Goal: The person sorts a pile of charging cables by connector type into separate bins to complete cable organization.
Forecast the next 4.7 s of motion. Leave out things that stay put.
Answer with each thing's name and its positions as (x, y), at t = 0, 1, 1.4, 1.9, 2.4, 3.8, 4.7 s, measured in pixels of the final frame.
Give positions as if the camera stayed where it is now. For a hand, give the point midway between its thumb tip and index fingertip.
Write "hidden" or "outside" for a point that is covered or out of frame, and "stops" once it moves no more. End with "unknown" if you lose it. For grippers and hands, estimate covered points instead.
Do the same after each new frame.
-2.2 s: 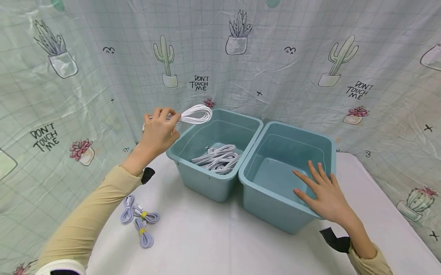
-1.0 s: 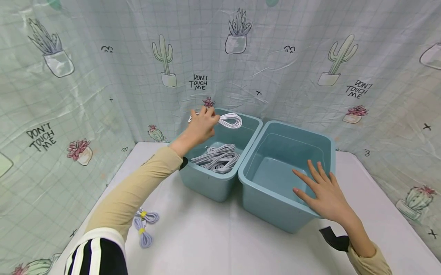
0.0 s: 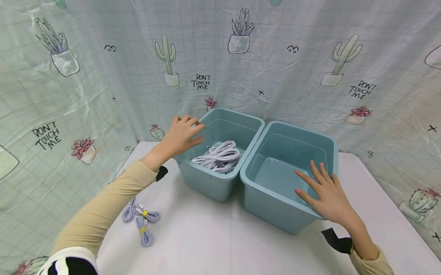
purple cable with yellow tie: (144, 229) (144, 229) (144, 229) (144, 229) (149, 228) (157, 214) (167, 199)
left hand: (202, 133) (159, 172) (155, 208) (145, 225) (149, 227) (157, 216) (168, 202)

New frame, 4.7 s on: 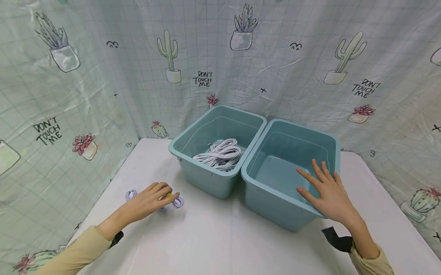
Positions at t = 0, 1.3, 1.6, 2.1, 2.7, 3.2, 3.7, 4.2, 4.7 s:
purple cable with yellow tie: (169, 196) (217, 157) (239, 147) (268, 144) (287, 148) (300, 172) stops
left hand: (169, 199) (214, 158) (235, 147) (261, 143) (279, 145) (280, 145) (258, 142) (227, 152) (198, 166)

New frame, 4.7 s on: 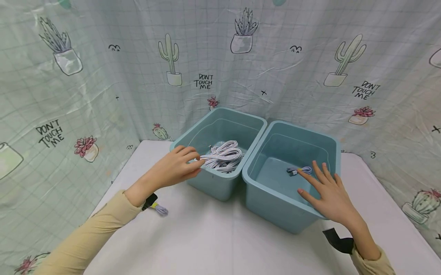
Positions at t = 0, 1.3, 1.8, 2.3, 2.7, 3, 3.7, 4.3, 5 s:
purple cable with yellow tie: (155, 206) (155, 206) (155, 208) (156, 207) (157, 205) (158, 202) (159, 184) (171, 166) (207, 146)
left hand: (199, 168) (158, 204) (158, 212) (155, 209) (156, 207) (159, 202) (155, 187) (167, 169) (208, 148)

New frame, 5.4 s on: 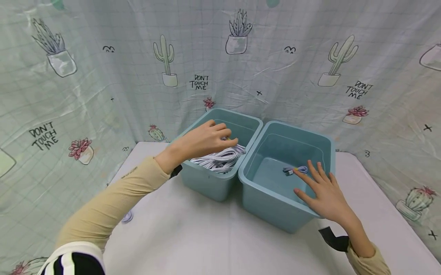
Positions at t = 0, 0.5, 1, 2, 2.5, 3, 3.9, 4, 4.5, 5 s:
purple cable with yellow tie: (232, 144) (254, 137) (273, 134) (275, 184) stops
left hand: (228, 142) (248, 137) (269, 135) (287, 132) (264, 138) (232, 148) (184, 164) (179, 166) (154, 179) (135, 192)

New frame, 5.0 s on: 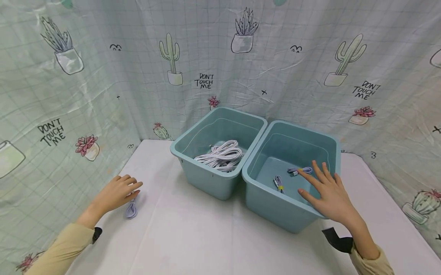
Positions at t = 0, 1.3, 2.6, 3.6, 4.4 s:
purple coiled cable: (132, 205) (137, 197) (171, 158) (237, 138) (287, 132)
left hand: (139, 189) (137, 199) (165, 162) (230, 141) (281, 135)

